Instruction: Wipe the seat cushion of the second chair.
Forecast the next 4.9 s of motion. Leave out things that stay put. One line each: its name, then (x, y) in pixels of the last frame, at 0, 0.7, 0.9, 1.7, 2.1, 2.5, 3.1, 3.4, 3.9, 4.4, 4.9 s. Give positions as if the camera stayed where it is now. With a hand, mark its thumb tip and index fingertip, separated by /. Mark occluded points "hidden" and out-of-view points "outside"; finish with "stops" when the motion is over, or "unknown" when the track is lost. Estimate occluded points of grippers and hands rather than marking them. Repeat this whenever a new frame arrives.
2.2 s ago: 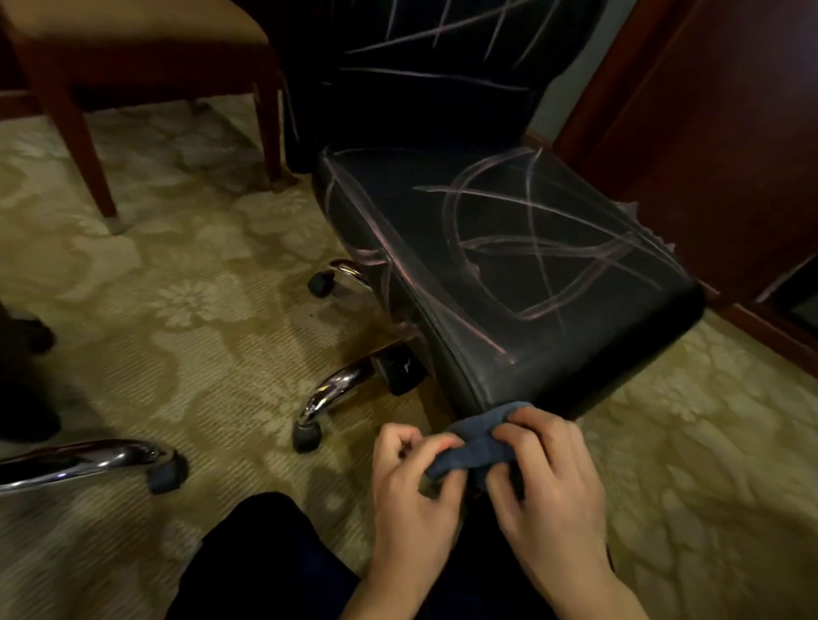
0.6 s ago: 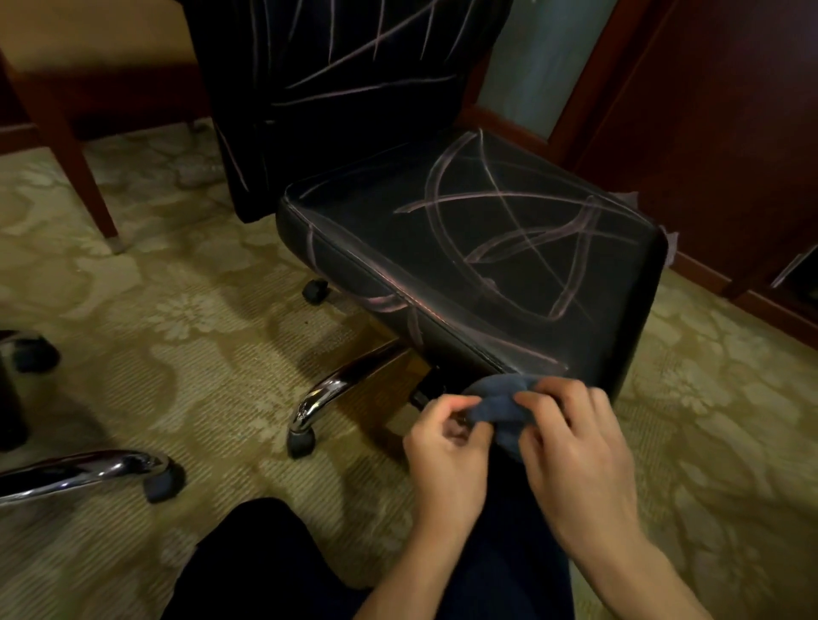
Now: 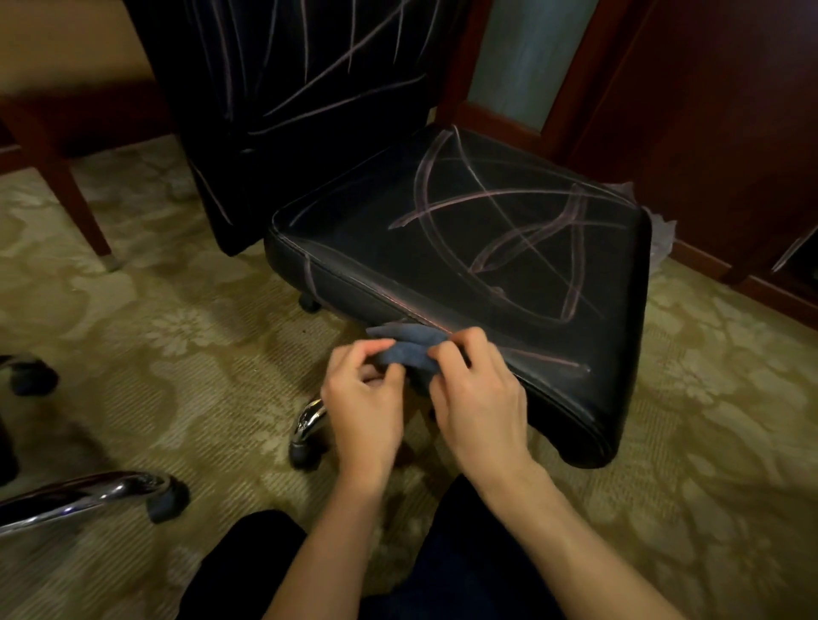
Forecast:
blue cleaning cloth: (409, 346) (491, 362) (411, 341) (442, 362) (406, 349) (412, 335) (421, 323) (640, 368) (440, 305) (652, 361) (421, 303)
black swivel chair with chalk marks: (458, 235) (476, 232) (476, 229) (482, 232) (480, 228) (481, 229) (465, 223) (472, 228) (478, 222) stops
left hand: (395, 365)/(394, 342) (464, 374)/(471, 350) (390, 349)/(394, 329) (419, 373)/(418, 347) (382, 365)/(390, 348) (395, 351)/(394, 332) (402, 339)/(403, 313) (624, 371)/(619, 349) (427, 318)/(423, 295) (640, 356)/(632, 338) (404, 302)/(404, 285)
right hand: (435, 375)/(438, 364) (506, 398)/(520, 381) (427, 372)/(435, 354) (454, 387)/(465, 370) (424, 377)/(428, 362) (430, 366)/(436, 347) (439, 352)/(444, 332) (658, 390)/(664, 370) (465, 318)/(467, 313) (659, 375)/(666, 363) (451, 311)/(454, 300)

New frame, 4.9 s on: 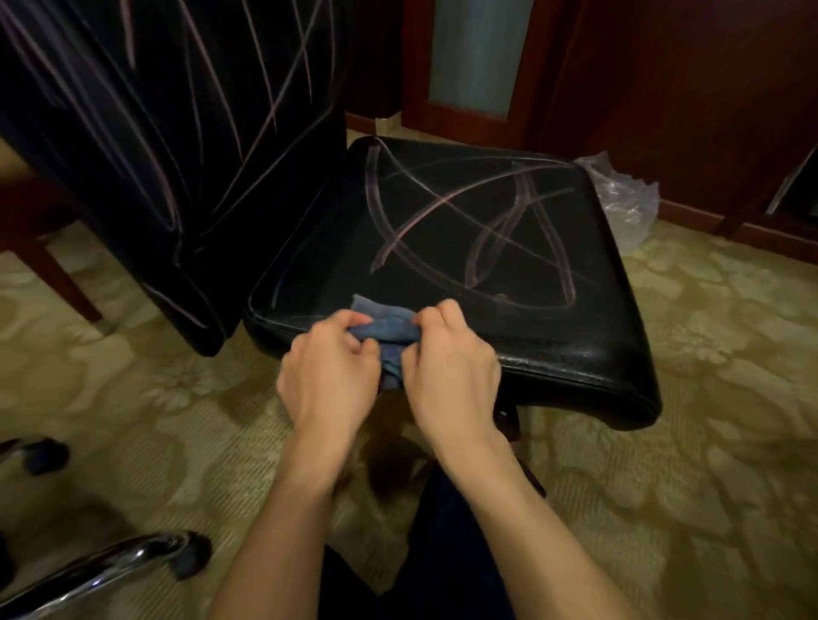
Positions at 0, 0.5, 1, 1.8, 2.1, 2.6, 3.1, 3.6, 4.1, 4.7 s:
blue cleaning cloth: (387, 332) (500, 336) (313, 321) (246, 313) (320, 351) (312, 338) (474, 369) (467, 377) (539, 399) (552, 328)
black swivel chair with chalk marks: (432, 243) (434, 244) (420, 247) (416, 239) (406, 237) (407, 239) (418, 252) (425, 236) (443, 230) (440, 228)
left hand: (370, 335)/(368, 316) (472, 341)/(466, 314) (293, 335)/(296, 320) (233, 332)/(235, 317) (304, 368)/(302, 352) (297, 354)/(295, 337) (456, 391)/(456, 371) (446, 366)/(441, 343) (515, 399)/(518, 383) (547, 305)/(547, 296)
right hand: (418, 336)/(419, 323) (517, 348)/(525, 338) (340, 331)/(343, 321) (260, 322)/(268, 303) (344, 369)/(344, 347) (338, 352)/(342, 333) (497, 380)/(499, 367) (492, 389)/(490, 361) (557, 422)/(564, 401) (569, 328)/(573, 318)

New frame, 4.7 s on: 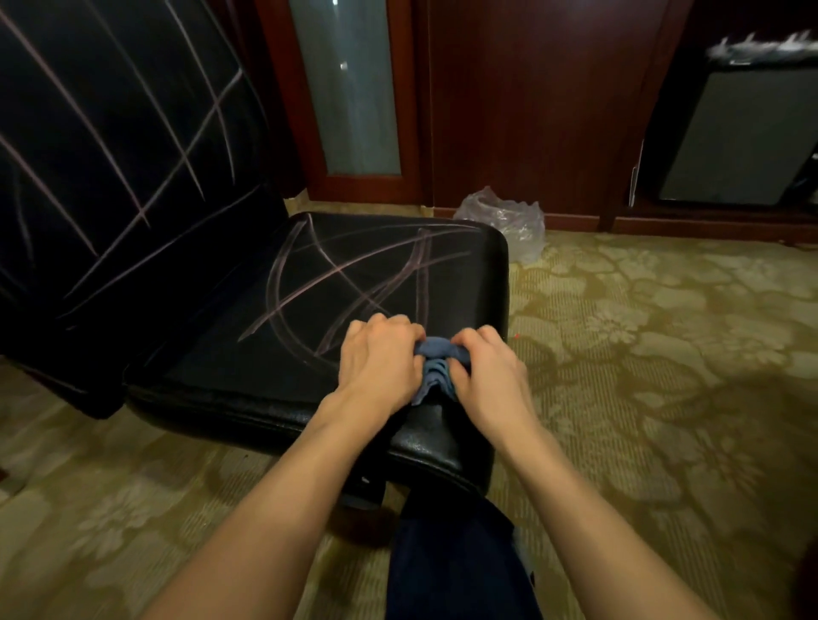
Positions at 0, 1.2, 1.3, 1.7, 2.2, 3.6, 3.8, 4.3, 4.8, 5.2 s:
blue cleaning cloth: (437, 360) (391, 385) (366, 403) (434, 364) (441, 378) (386, 485) (425, 413) (341, 491) (449, 379) (401, 417)
black swivel chair with chalk marks: (313, 300) (322, 311) (320, 309) (329, 310) (331, 308) (354, 319) (355, 320) (354, 320) (342, 311) (345, 315)
left hand: (424, 343)/(426, 334) (378, 374)/(384, 363) (350, 406)/(357, 394) (418, 362)/(419, 353) (428, 369)/(433, 356) (375, 482)/(377, 468) (409, 399)/(416, 384) (330, 484)/(337, 465) (440, 356)/(446, 345) (389, 417)/(398, 401)
right hand: (451, 357)/(453, 347) (396, 411)/(411, 396) (373, 427)/(387, 413) (449, 371)/(462, 362) (451, 401)/(464, 394) (409, 497)/(409, 485) (440, 420)/(441, 411) (356, 511)/(359, 501) (459, 389)/(465, 381) (407, 438)/(411, 433)

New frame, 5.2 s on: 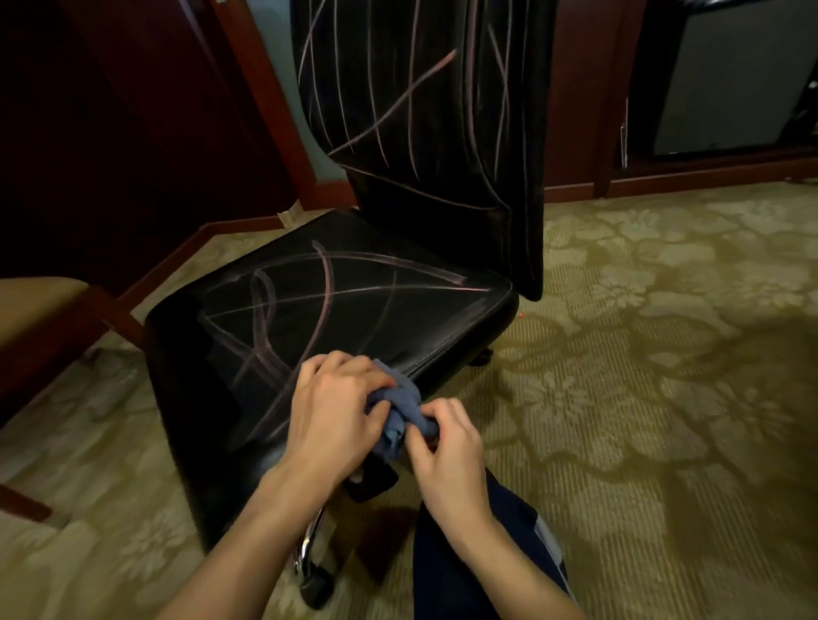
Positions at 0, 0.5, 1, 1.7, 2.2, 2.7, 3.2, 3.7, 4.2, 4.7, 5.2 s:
blue cleaning cloth: (400, 405) (508, 311) (484, 318) (505, 291) (318, 413) (254, 472) (223, 389) (242, 429) (225, 350) (204, 287) (217, 293)
black swivel chair with chalk marks: (332, 313) (332, 309) (334, 305) (335, 306) (326, 299) (307, 320) (305, 316) (310, 317) (308, 304) (301, 305) (307, 298)
left hand: (388, 407)/(394, 390) (499, 288)/(501, 280) (468, 306)/(473, 294) (493, 273)/(495, 269) (294, 424)/(297, 410) (226, 477)/(232, 465) (206, 396)/(206, 381) (227, 420)/(236, 397) (210, 361)/(204, 344) (183, 278)/(186, 269) (196, 286)/(200, 281)
right hand: (409, 425)/(413, 420) (521, 313)/(524, 311) (499, 317)/(503, 311) (515, 291)/(522, 284) (338, 395)/(332, 381) (273, 448)/(269, 440) (231, 374)/(236, 365) (232, 410)/(226, 399) (236, 335)/(231, 326) (200, 268)/(201, 263) (218, 283)/(219, 278)

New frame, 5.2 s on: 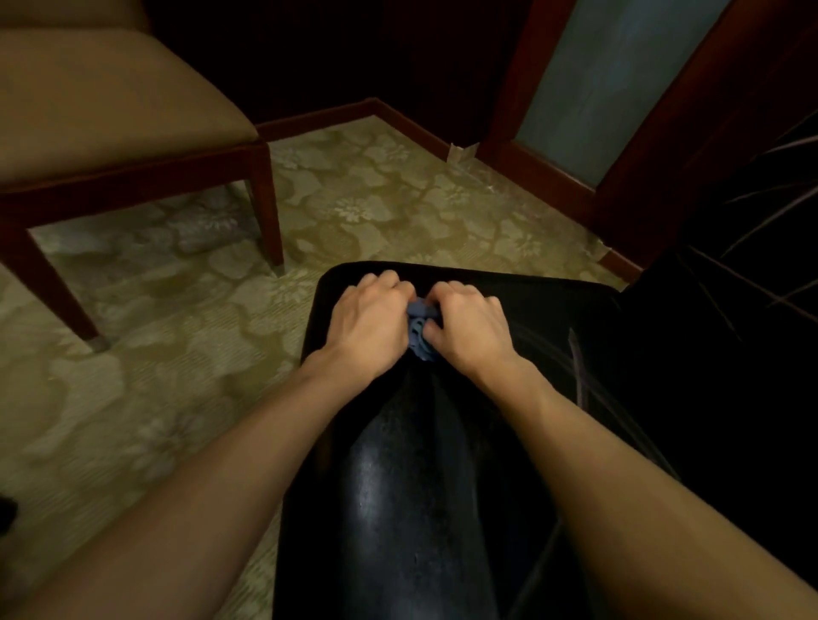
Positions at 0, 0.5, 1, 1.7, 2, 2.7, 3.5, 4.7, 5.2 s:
blue cleaning cloth: (419, 327) (437, 431) (453, 530) outside outside outside (517, 609) (489, 280) (513, 358)
black swivel chair with chalk marks: (537, 447) (564, 505) (606, 544) outside outside (617, 599) (602, 563) (527, 432) (534, 455)
left hand: (406, 308)/(409, 295) (419, 423)/(424, 400) (449, 555)/(452, 496) outside outside outside/(516, 607) (506, 588)/(512, 563) (474, 250)/(478, 250) (512, 353)/(519, 337)
right hand: (429, 316)/(430, 303) (440, 418)/(440, 400) (463, 521)/(461, 497) outside outside outside (526, 614)/(535, 595) (502, 269)/(496, 266) (520, 350)/(511, 331)

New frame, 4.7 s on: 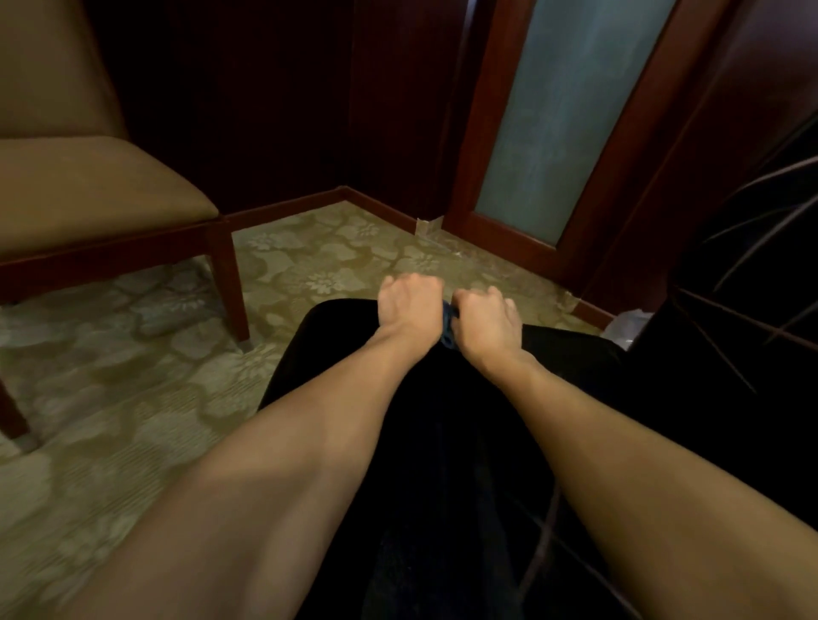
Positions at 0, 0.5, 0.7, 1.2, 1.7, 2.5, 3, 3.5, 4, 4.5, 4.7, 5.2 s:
blue cleaning cloth: (449, 323) (478, 400) (487, 464) outside outside outside outside outside outside outside outside outside
black swivel chair with chalk marks: (511, 492) (518, 518) (534, 541) outside outside outside outside outside outside outside outside outside
left hand: (429, 293)/(434, 294) (475, 393)/(481, 376) (478, 457)/(485, 435) outside outside outside outside outside outside outside outside outside
right hand: (460, 311)/(454, 308) (484, 390)/(473, 372) (497, 452)/(492, 427) outside outside outside outside outside outside outside outside outside

